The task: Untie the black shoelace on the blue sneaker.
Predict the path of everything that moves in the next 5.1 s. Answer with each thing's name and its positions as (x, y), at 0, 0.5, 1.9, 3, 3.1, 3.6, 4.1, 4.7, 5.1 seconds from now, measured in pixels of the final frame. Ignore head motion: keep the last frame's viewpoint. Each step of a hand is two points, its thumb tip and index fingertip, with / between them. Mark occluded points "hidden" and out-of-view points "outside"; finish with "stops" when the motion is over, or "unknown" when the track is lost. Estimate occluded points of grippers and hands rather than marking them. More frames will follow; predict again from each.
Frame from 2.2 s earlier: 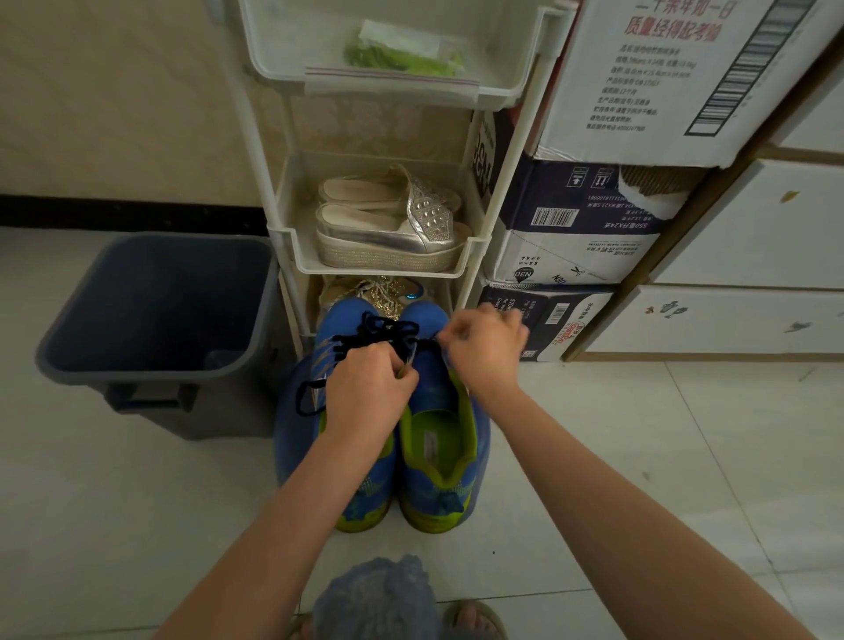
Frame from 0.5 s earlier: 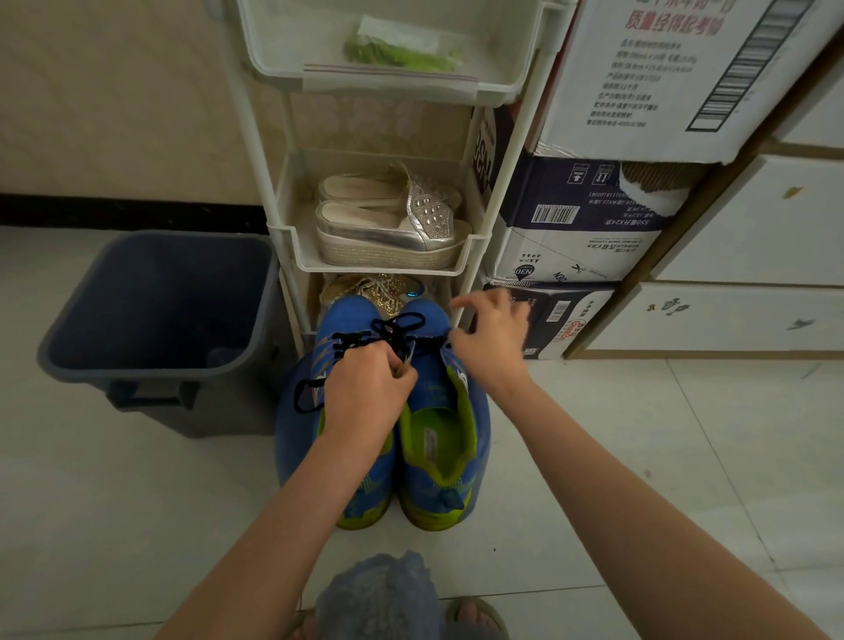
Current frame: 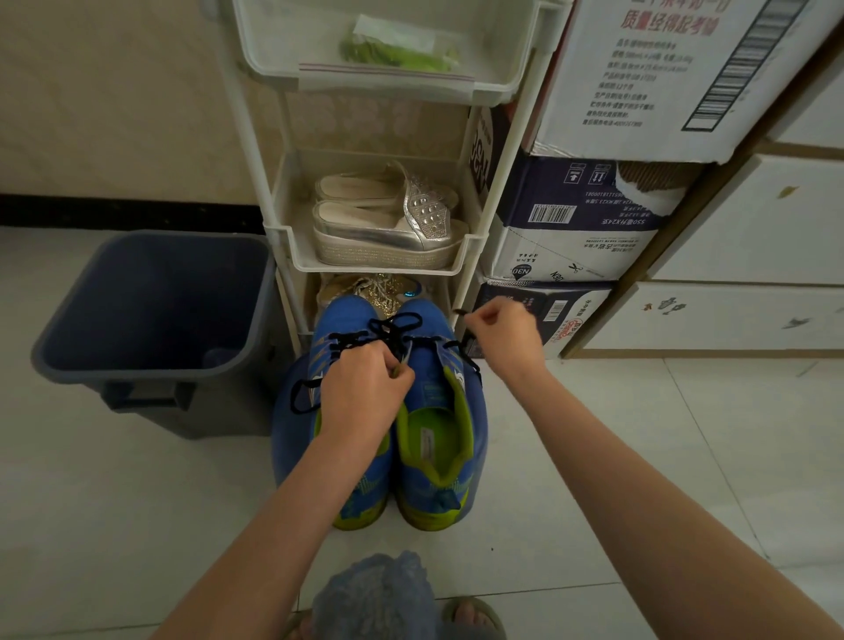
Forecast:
black shoelace: (411, 337) (435, 343) (414, 336) (428, 341) (429, 341) (402, 331) (406, 327) (397, 335) (404, 327)
left hand: (403, 359)/(395, 368) (426, 333)/(433, 322) (395, 294)/(402, 295) (426, 342)/(423, 326) (425, 338)/(423, 330) (371, 291)/(372, 293) (402, 323)/(395, 331) (375, 318)/(371, 334) (407, 334)/(391, 348)
right hand: (471, 314)/(475, 320) (452, 356)/(453, 365) stops

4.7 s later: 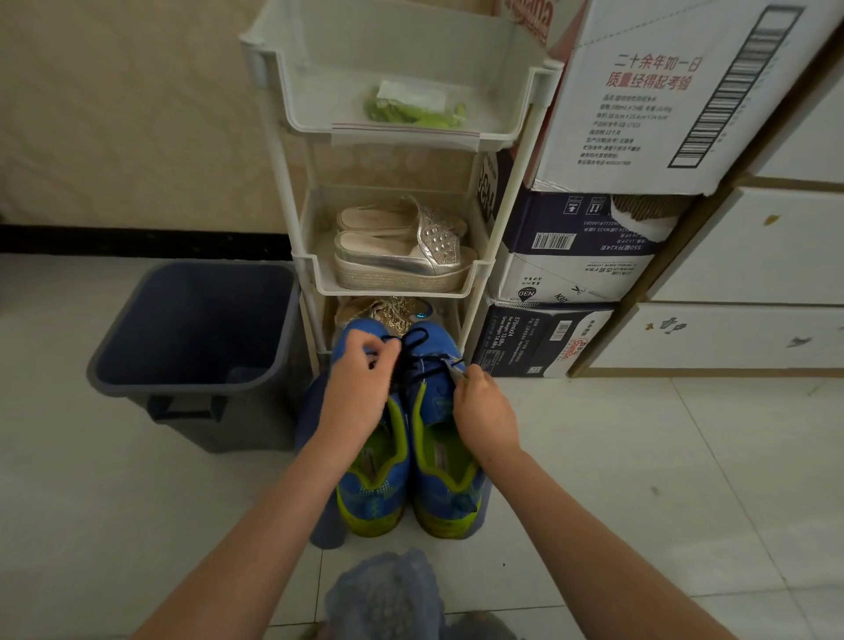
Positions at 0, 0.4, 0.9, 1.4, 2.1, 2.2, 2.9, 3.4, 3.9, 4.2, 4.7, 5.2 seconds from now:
black shoelace: (414, 351) (420, 344) (411, 349) (406, 346) (429, 351) (435, 355) (419, 358) (439, 354) (420, 352) (436, 354) (420, 349) (418, 337)
left hand: (395, 336)/(390, 350) (422, 351)/(408, 364) (383, 349)/(387, 331) (426, 378)/(406, 386) (408, 374)/(400, 391) stops
right hand: (462, 376)/(464, 381) (461, 374)/(463, 381) (444, 361)/(439, 349) (432, 367)/(428, 358) (468, 327)/(474, 340) (483, 332)/(483, 343) (430, 366)/(437, 352) (492, 336)/(482, 323) (450, 343)/(450, 339) (479, 337)/(476, 321) (442, 362)/(432, 329) (440, 349)/(442, 343)

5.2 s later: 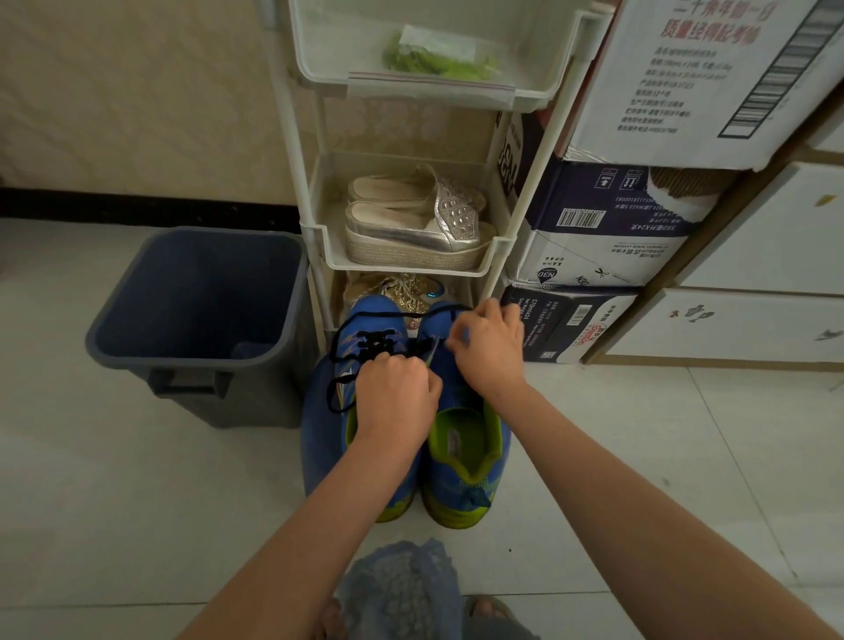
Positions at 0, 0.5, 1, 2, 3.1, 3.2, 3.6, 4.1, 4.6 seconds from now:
black shoelace: (433, 317) (468, 336) (467, 339) (417, 311) (404, 369) (403, 367) (409, 371) (425, 323) (425, 328)
left hand: (424, 355)/(415, 379) (422, 356)/(415, 379) (433, 353)/(415, 382) (382, 282)/(402, 275) (388, 321)/(406, 315) (376, 310)/(391, 302) (393, 302)/(407, 272) (427, 335)/(411, 286) (406, 333)/(417, 318)
right hand: (455, 330)/(458, 325) (548, 312)/(548, 313) (500, 320)/(518, 315) (485, 364)/(483, 364) (432, 354)/(419, 346) (447, 357)/(417, 344) (414, 358)/(414, 359) (438, 320)/(428, 323) (413, 372)/(447, 344)

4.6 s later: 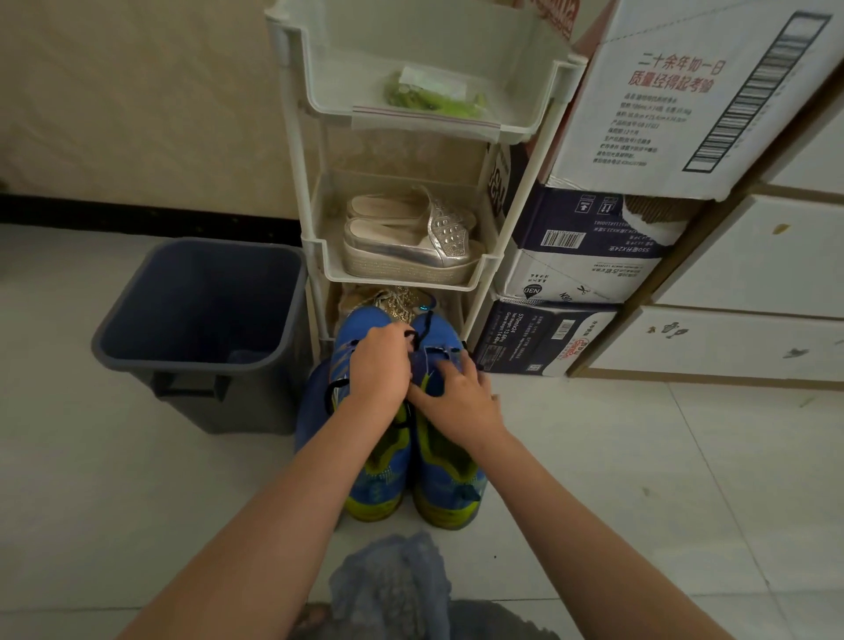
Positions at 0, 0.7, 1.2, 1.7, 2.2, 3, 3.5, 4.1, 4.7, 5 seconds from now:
black shoelace: (417, 338) (366, 330) (388, 370) (420, 373) (415, 364) (476, 358) (430, 393) (409, 416) stops
black shoelace: (336, 388) (336, 388) (336, 388) (336, 388) (336, 388) (336, 388) (336, 388) (367, 369) stops
left hand: (398, 342)/(409, 328) (337, 253)/(370, 261) (361, 309)/(398, 320) (403, 379)/(420, 387) (414, 391)/(412, 396) (481, 291)/(516, 296) (410, 384)/(432, 350) (371, 396)/(359, 365) (361, 384)/(365, 376) (347, 375)/(365, 372)
right hand: (405, 378)/(437, 353) (420, 380)/(440, 361) (421, 359)/(410, 342) (414, 339)/(407, 346) (413, 317)/(396, 329) (438, 397)/(426, 372) (475, 394)/(449, 381) (377, 389)/(376, 367) (443, 336)/(441, 332) (369, 389)/(377, 377)

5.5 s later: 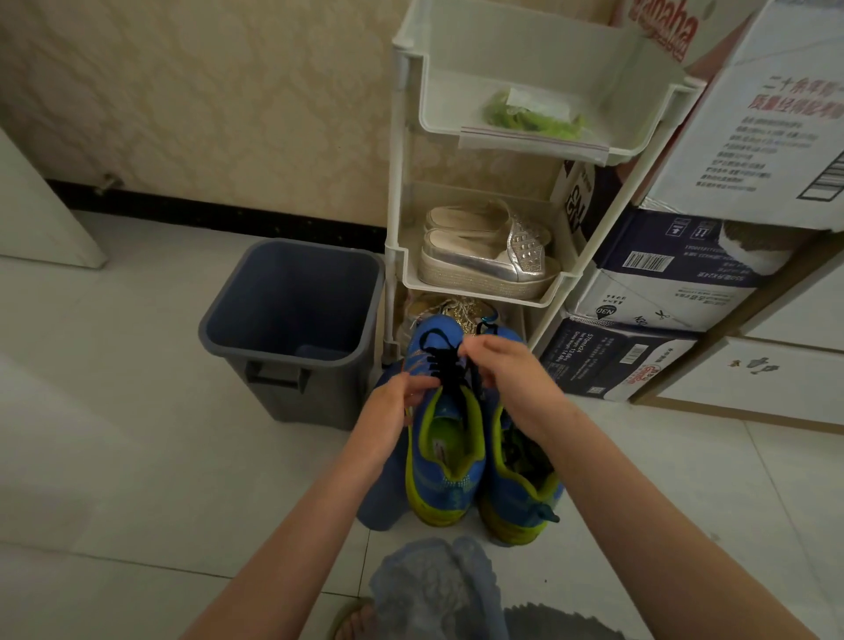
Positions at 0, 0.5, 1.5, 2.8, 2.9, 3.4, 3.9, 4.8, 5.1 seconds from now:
left hand: (411, 372)/(441, 375) (445, 380)/(441, 378) (406, 358)/(406, 347) (437, 387)/(422, 381) (434, 385)/(418, 386) (426, 382)/(418, 387) stops
right hand: (462, 339)/(455, 356) (504, 304)/(483, 298) (530, 307)/(527, 313) (451, 391)/(450, 381) (449, 391)/(447, 384) (457, 365)/(457, 356) (428, 377)/(432, 381) (473, 353)/(476, 356) (455, 379)/(445, 350)

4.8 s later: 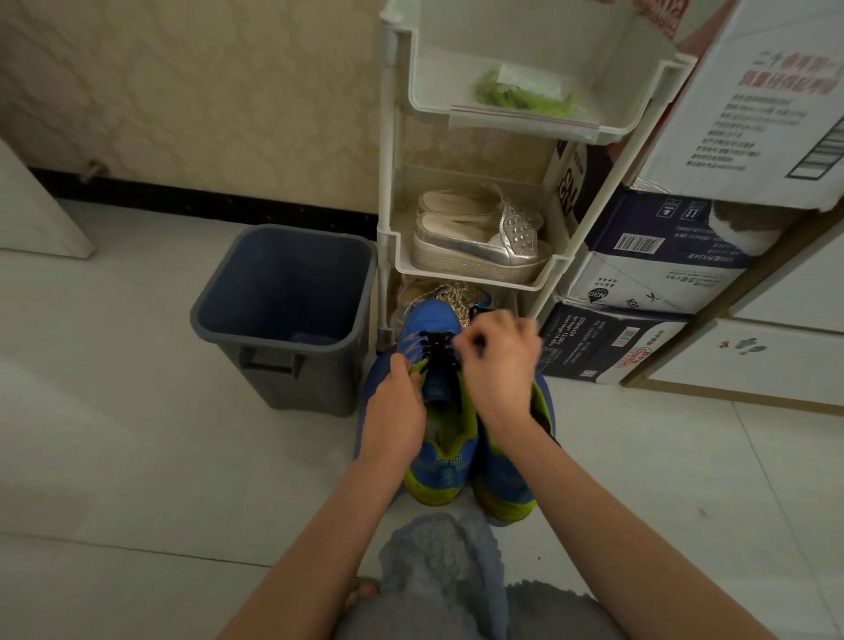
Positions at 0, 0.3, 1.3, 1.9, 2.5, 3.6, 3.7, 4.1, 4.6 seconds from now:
black shoelace: (440, 350) (438, 347) (444, 350) (440, 348) (428, 353) (433, 349) (437, 347) (433, 348) (423, 347)
left hand: (414, 367)/(411, 375) (415, 367)/(412, 373) (435, 358)/(441, 340) (424, 333)/(430, 344) (379, 323)/(394, 332) (397, 349)/(409, 334) (413, 356)/(416, 342) (426, 365)/(418, 357) (413, 363)/(408, 361)
right hand: (466, 335)/(469, 338) (448, 361)/(438, 332) (460, 377)/(477, 367) (461, 375)/(474, 366) (462, 373)/(474, 366) (457, 370)/(473, 361) (455, 352)/(464, 343) (443, 358)/(448, 353) (441, 377)/(443, 358)

